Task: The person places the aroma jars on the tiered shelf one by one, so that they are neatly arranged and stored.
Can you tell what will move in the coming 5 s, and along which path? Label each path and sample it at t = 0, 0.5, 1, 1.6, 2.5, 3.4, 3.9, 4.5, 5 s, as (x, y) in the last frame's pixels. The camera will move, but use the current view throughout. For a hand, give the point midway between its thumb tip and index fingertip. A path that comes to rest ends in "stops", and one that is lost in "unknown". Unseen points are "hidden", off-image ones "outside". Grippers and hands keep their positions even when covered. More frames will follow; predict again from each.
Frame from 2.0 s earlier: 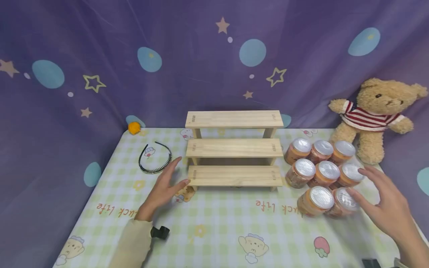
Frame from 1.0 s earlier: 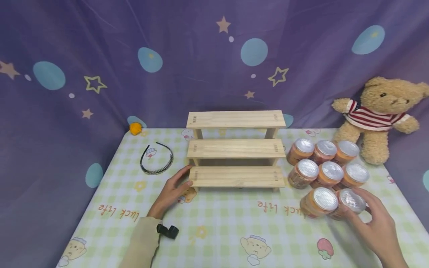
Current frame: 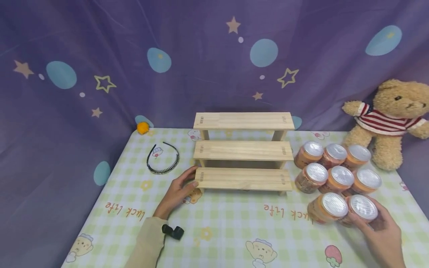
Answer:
orange aroma jar with silver lid: (359, 210) (364, 212) (382, 209) (378, 176) (300, 126) (242, 105) (226, 104) (219, 107) (219, 107)
right hand: (353, 205) (360, 207) (383, 202) (376, 167) (295, 117) (233, 96) (218, 94) (210, 98) (214, 96)

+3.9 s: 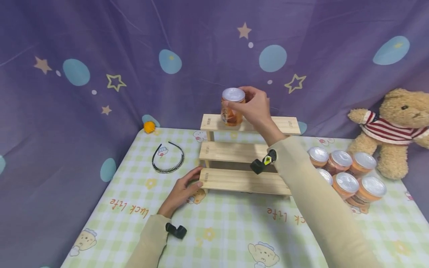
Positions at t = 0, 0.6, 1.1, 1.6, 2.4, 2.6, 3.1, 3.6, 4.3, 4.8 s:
right hand: (226, 97) (218, 100) (222, 97) (246, 92) (312, 139) (325, 151) (346, 180) (348, 200) (331, 208) (331, 209)

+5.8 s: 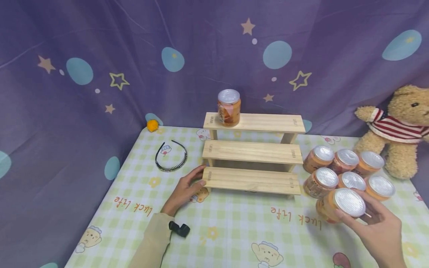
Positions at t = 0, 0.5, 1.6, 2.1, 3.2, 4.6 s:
orange aroma jar with silver lid: (340, 205) (340, 184) (303, 132) (280, 115) (258, 110) (256, 110)
right hand: (341, 200) (341, 179) (301, 123) (275, 104) (250, 99) (262, 102)

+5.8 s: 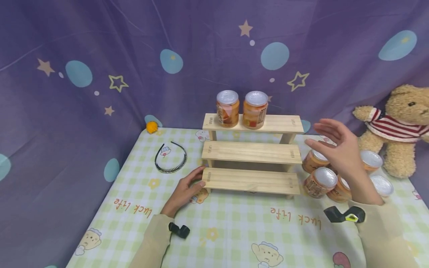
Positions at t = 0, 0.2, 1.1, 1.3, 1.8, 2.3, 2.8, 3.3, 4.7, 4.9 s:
orange aroma jar with silver lid: (378, 188) (378, 188) (378, 188) (378, 188) (378, 188) (372, 190) (373, 189) (373, 189) (388, 162) (391, 157)
right hand: (308, 131) (318, 139) (366, 161) (377, 167) (395, 177) (377, 182) (370, 184) (370, 183) unknown

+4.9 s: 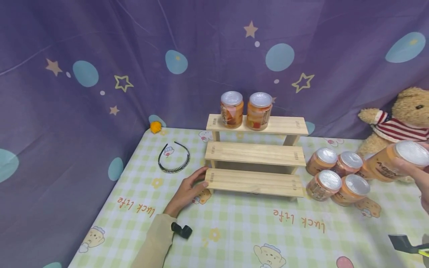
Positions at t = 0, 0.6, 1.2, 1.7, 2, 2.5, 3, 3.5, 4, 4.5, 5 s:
orange aroma jar with silver lid: (398, 161) (372, 133) (327, 116) (302, 111) (294, 112) (289, 112) stops
right hand: (394, 149) (370, 122) (323, 105) (295, 101) (287, 102) (281, 103) (287, 103) (305, 108) (328, 125) (351, 149) (359, 169)

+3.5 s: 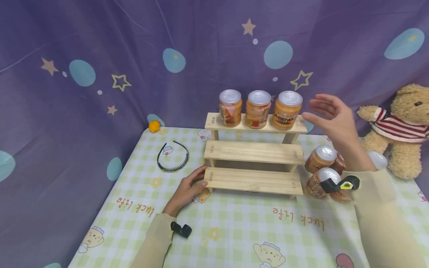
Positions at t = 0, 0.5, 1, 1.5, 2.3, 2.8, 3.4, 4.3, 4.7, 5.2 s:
orange aroma jar with silver lid: (344, 193) (344, 193) (344, 193) (344, 193) (351, 186) (350, 186) (358, 189) (356, 170) (322, 161) (283, 156)
right hand: (304, 106) (327, 123) (350, 147) (358, 167) (349, 181) (348, 182) (361, 183) (360, 165) (326, 157) (284, 148)

